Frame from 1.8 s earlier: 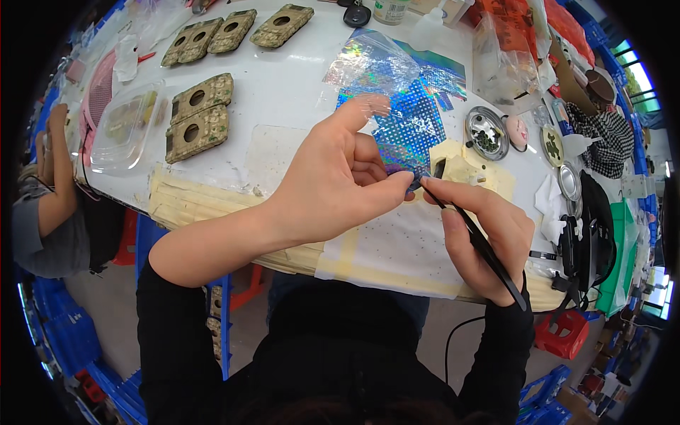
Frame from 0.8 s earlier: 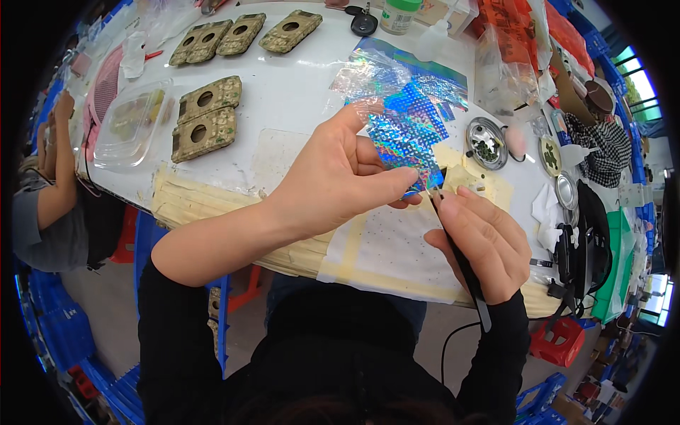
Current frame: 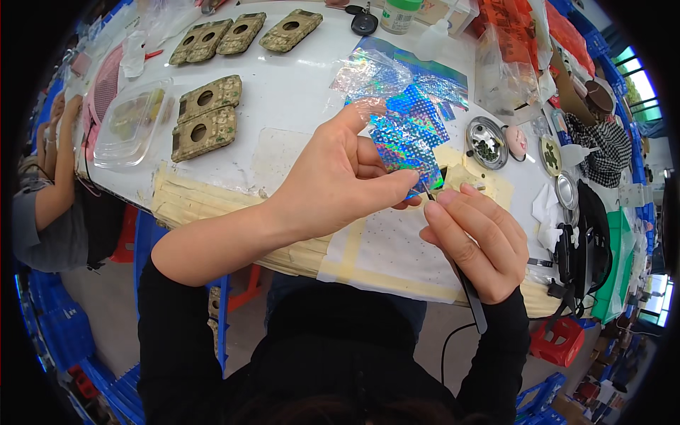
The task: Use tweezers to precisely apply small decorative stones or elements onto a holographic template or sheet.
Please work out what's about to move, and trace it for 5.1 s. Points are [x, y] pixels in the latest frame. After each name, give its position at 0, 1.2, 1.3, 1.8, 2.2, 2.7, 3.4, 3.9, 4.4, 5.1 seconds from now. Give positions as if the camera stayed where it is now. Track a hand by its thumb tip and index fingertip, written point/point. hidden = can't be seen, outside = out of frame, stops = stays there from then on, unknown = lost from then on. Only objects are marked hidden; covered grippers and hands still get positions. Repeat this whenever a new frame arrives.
black tweezers: [458, 260] [425, 297] [421, 296] [432, 296] [469, 293] [465, 255] [467, 253] [464, 254] [462, 259] [463, 260]
left hand: [414, 178]/[407, 113] [409, 165]/[401, 107] [407, 161]/[396, 104] [409, 161]/[400, 107] [411, 169]/[406, 112] [405, 178]/[401, 119] [404, 183]/[402, 114] [405, 179]/[397, 118] [409, 177]/[407, 128] [409, 179]/[402, 118]
right hand: [428, 227]/[433, 202] [403, 270]/[406, 253] [400, 270]/[402, 252] [409, 273]/[413, 261] [429, 265]/[450, 252] [420, 230]/[443, 209] [430, 220]/[446, 203] [431, 218]/[441, 203] [420, 223]/[441, 207] [424, 220]/[441, 208]

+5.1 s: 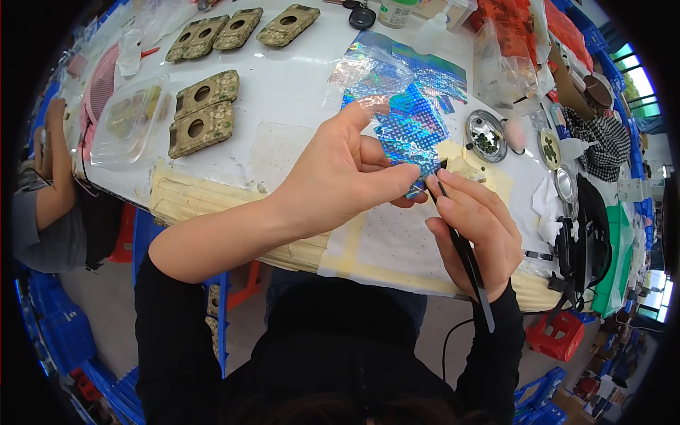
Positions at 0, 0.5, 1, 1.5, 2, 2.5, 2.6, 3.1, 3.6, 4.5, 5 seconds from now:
black tweezers: [465, 253] [458, 258] [453, 254] [454, 255] [457, 255] [459, 255] [459, 255] [459, 253] [457, 255] [479, 242] [476, 246]
right hand: [425, 213]/[443, 200] [422, 219]/[434, 199] [422, 221]/[428, 203] [422, 219]/[427, 198] unknown

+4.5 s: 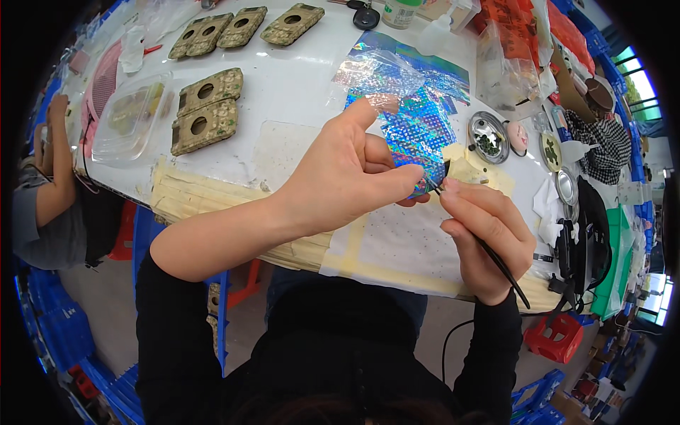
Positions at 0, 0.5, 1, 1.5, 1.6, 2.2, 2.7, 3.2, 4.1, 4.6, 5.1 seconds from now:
blue holographic sticker sheet with clear film: [414, 142] [415, 141] [415, 141] [405, 124] [404, 122] [403, 126] [416, 136] [419, 134] [415, 135] stops
black tweezers: [481, 242] [478, 246] [479, 247] [443, 275] [435, 274] [453, 273] [472, 239] [470, 238] [465, 244] stops
left hand: [421, 175]/[408, 113] [418, 171]/[404, 115] [419, 172]/[407, 114] [413, 150]/[395, 97] [411, 147]/[396, 96] [410, 146]/[405, 107] [417, 165]/[421, 126] [419, 164]/[407, 114] [418, 168]/[400, 111] [414, 164]/[409, 118] [416, 169]/[409, 110]
right hand: [439, 223]/[445, 197] [435, 227]/[443, 199] [435, 225]/[443, 199] [413, 255]/[416, 240] [411, 253]/[410, 239] [428, 254]/[430, 245] [435, 208]/[442, 195] stops

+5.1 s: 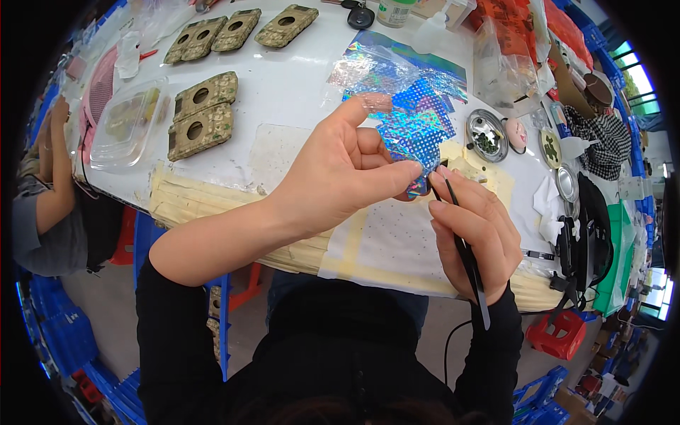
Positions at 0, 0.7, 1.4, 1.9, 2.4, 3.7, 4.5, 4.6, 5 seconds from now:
blue holographic sticker sheet with clear film: [412, 140] [411, 142] [412, 134] [411, 141] [410, 141] [406, 129] stops
black tweezers: [464, 250] [462, 252] [460, 251] [464, 252] [467, 253] [452, 276] [436, 283] [442, 278] [428, 282]
left hand: [412, 169]/[404, 109] [410, 166]/[407, 116] [411, 172]/[398, 108] [411, 166]/[405, 116] [412, 168]/[409, 113] [407, 147]/[405, 102] stops
right hand: [430, 210]/[438, 201] [427, 210]/[435, 202] [430, 207]/[436, 199] [429, 208]/[438, 201] [428, 211]/[445, 189] [422, 254]/[418, 237] [424, 257]/[420, 248] [426, 253]/[424, 245] [425, 258]/[417, 246]

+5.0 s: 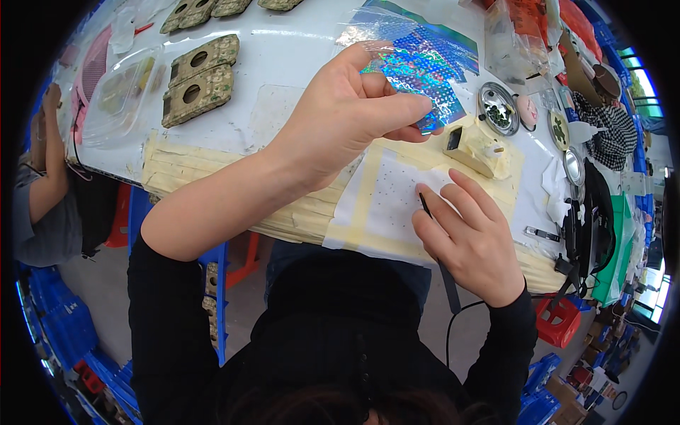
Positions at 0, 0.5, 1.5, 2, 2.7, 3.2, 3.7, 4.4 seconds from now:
blue holographic sticker sheet with clear film: [422, 85] [427, 91] [439, 103] stops
black tweezers: [440, 255] [490, 250] [484, 222] [485, 220] [486, 219] [493, 224] stops
left hand: [424, 103]/[417, 61] [429, 110]/[421, 68] [438, 130]/[436, 110] [436, 128]/[431, 99] [435, 131]/[430, 91] [439, 123]/[427, 90] [443, 122]/[430, 90] [444, 123]/[432, 86]
right hand: [436, 230]/[429, 216] [445, 266]/[466, 208] [427, 217]/[456, 179] [428, 213]/[456, 178] [429, 198]/[456, 175] [435, 204]/[457, 174] [432, 211]/[458, 176] [429, 211]/[458, 175]

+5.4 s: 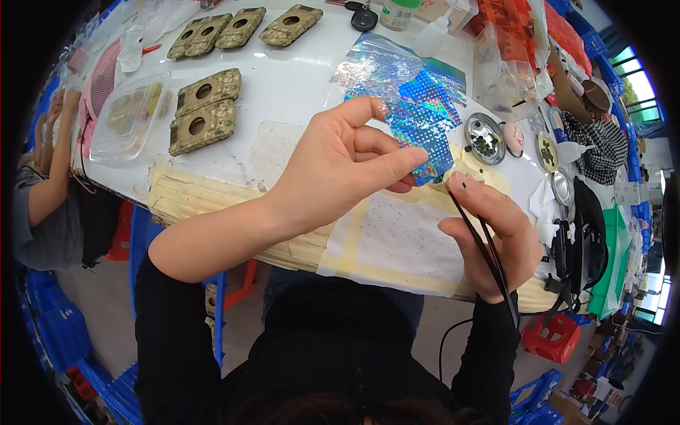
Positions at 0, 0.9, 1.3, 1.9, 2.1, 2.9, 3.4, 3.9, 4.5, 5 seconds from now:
blue holographic sticker sheet with clear film: [421, 137] [410, 110] [410, 110] [409, 109] [412, 119] [420, 139] [422, 137] [424, 137] [420, 144] [421, 143]
black tweezers: [489, 253] [444, 264] [432, 265] [450, 261] [480, 267] [477, 248] [479, 246] [477, 245] [472, 250] [488, 238]
left hand: [423, 156]/[406, 126] [408, 120]/[407, 107] [407, 123]/[408, 107] [412, 122]/[406, 109] [412, 131]/[414, 112] [418, 172]/[417, 133] [419, 179]/[413, 124] [414, 179]/[410, 114] stops
right hand: [431, 224]/[464, 191] [410, 245]/[416, 230] [402, 240]/[401, 228] [409, 244]/[417, 227] [427, 248]/[448, 221] [421, 223]/[449, 199] [424, 217]/[448, 189] [425, 211]/[445, 190] [420, 217]/[445, 195] [435, 222]/[458, 194]

